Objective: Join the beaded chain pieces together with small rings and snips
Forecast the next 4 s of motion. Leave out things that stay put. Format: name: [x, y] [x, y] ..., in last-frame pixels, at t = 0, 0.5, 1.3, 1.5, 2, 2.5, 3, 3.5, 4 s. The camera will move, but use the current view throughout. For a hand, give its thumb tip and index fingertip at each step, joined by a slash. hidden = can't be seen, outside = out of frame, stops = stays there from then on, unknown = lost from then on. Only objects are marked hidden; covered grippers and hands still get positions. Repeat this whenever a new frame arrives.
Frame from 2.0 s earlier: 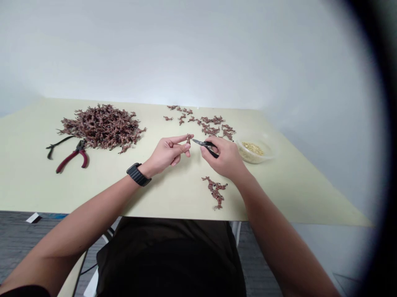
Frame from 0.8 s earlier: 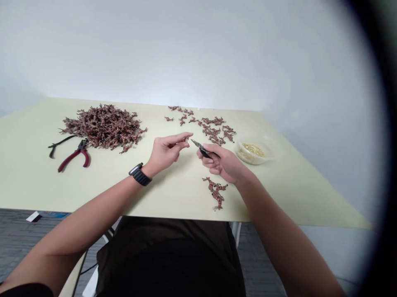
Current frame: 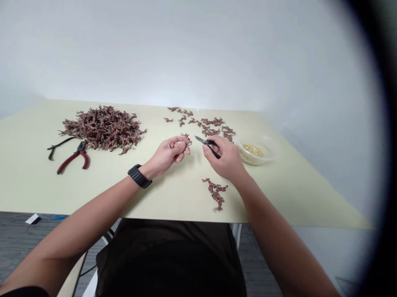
brown reindeer charm: [187, 141] [185, 145] [184, 145] [184, 146] [185, 142] [183, 144] [184, 147] [184, 146] [177, 136]
left hand: [189, 143]/[190, 145] [187, 155]/[189, 150] [185, 151]/[185, 150] [183, 152]/[183, 151] [188, 145]/[184, 151] [185, 152]/[186, 149] [184, 155]/[186, 154] [188, 153]/[186, 152] [181, 136]/[180, 142]
right hand: [205, 147]/[206, 146] [202, 152]/[202, 145] [203, 152]/[203, 145] [204, 152]/[203, 147] [199, 150]/[199, 157] [203, 150]/[203, 144] [202, 152]/[201, 145] [199, 152]/[199, 151] [200, 148]/[198, 149]

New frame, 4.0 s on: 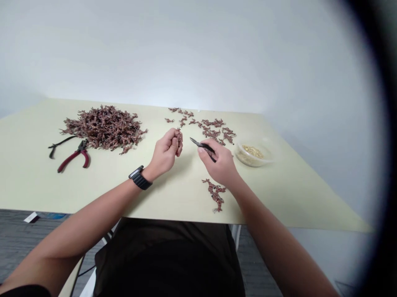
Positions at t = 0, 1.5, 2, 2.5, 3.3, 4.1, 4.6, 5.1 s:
black-handled pliers: [203, 147] [209, 145] [203, 155] [207, 164] stops
brown reindeer charm: hidden hidden hidden hidden [197, 128] [184, 150] stops
left hand: [182, 136]/[181, 143] [171, 136]/[172, 140] unknown
right hand: [200, 149]/[199, 150] [206, 147]/[209, 147] [199, 158]/[203, 151] [244, 134]/[241, 136] [250, 143]/[246, 142] [196, 156]/[196, 156] [198, 161]/[198, 160] [200, 156]/[200, 155]

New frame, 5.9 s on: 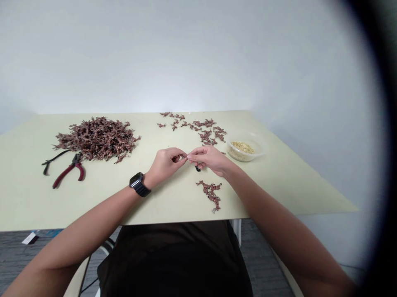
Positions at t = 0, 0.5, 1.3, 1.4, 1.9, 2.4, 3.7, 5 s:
brown reindeer charm: [177, 158] [178, 153] [183, 151] [183, 151] [183, 151] [184, 152] [188, 153] [186, 151]
small gold ring: [187, 157] [190, 153] [188, 152] [187, 152] hidden hidden [190, 148] [189, 150]
left hand: [188, 158]/[187, 159] [189, 154]/[189, 151] [190, 152]/[186, 153] [189, 151]/[185, 153] [190, 154]/[185, 152] [191, 156]/[190, 152] [191, 154]/[191, 153] [184, 157]/[187, 152]
right hand: [187, 159]/[188, 159] [191, 154]/[193, 154] [189, 153]/[188, 155] [190, 154]/[189, 156] [190, 151]/[189, 153] [190, 150]/[188, 153] [191, 148]/[191, 151] [188, 151]/[189, 155]

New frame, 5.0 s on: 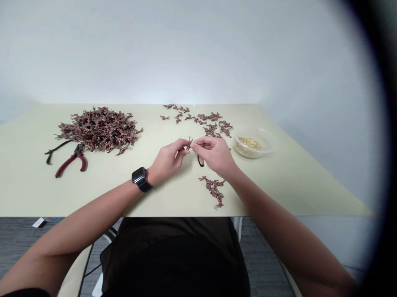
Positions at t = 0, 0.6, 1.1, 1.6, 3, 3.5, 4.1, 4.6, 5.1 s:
brown reindeer charm: [189, 144] [190, 144] [191, 145] [191, 145] [180, 150] [188, 147] stops
left hand: [188, 151]/[190, 146] [192, 151]/[191, 147] [195, 153]/[193, 150] [197, 155]/[194, 152] [191, 148]/[192, 147] [191, 149]/[190, 141] [191, 149]/[191, 141] [192, 152]/[192, 140] [194, 153]/[191, 140]

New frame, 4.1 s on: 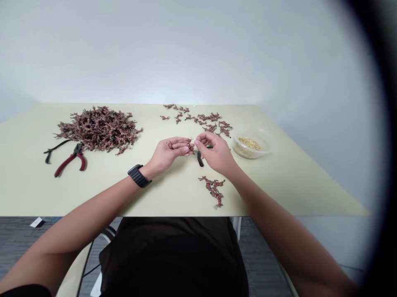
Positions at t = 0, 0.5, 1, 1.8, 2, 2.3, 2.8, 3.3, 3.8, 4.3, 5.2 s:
left hand: [191, 149]/[191, 141] [192, 152]/[192, 140] [194, 153]/[191, 140] [195, 154]/[191, 139] [194, 153]/[192, 141] [195, 154]/[191, 139] [196, 156]/[193, 141] [195, 156]/[192, 141] [195, 155]/[196, 145] [196, 156]/[192, 140] [195, 153]/[193, 140]

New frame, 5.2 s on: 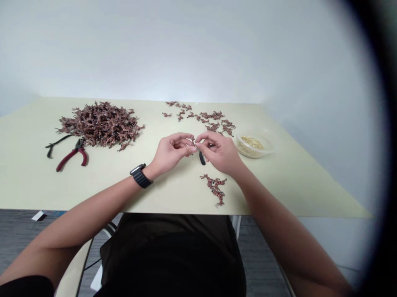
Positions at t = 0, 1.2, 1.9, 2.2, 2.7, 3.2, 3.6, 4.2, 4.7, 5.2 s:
brown reindeer charm: [193, 144] [191, 143] [194, 146] [194, 144] [183, 140] [178, 139] [179, 143] [181, 146] [181, 143] [191, 147]
left hand: [197, 151]/[195, 138] [197, 150]/[193, 135] [200, 157]/[197, 137] [198, 155]/[196, 137] [194, 147]/[191, 136] [188, 142]/[186, 141] [192, 145]/[189, 146] [193, 148]/[194, 147] [193, 144]/[193, 145] [198, 151]/[196, 157]
right hand: [197, 144]/[197, 144] [199, 144]/[198, 143] [198, 144]/[200, 148] [197, 148]/[198, 150] [200, 149]/[200, 154] [194, 156]/[195, 159] [194, 149]/[195, 153] [191, 147]/[196, 154] [198, 145]/[198, 149] [198, 147]/[197, 153]

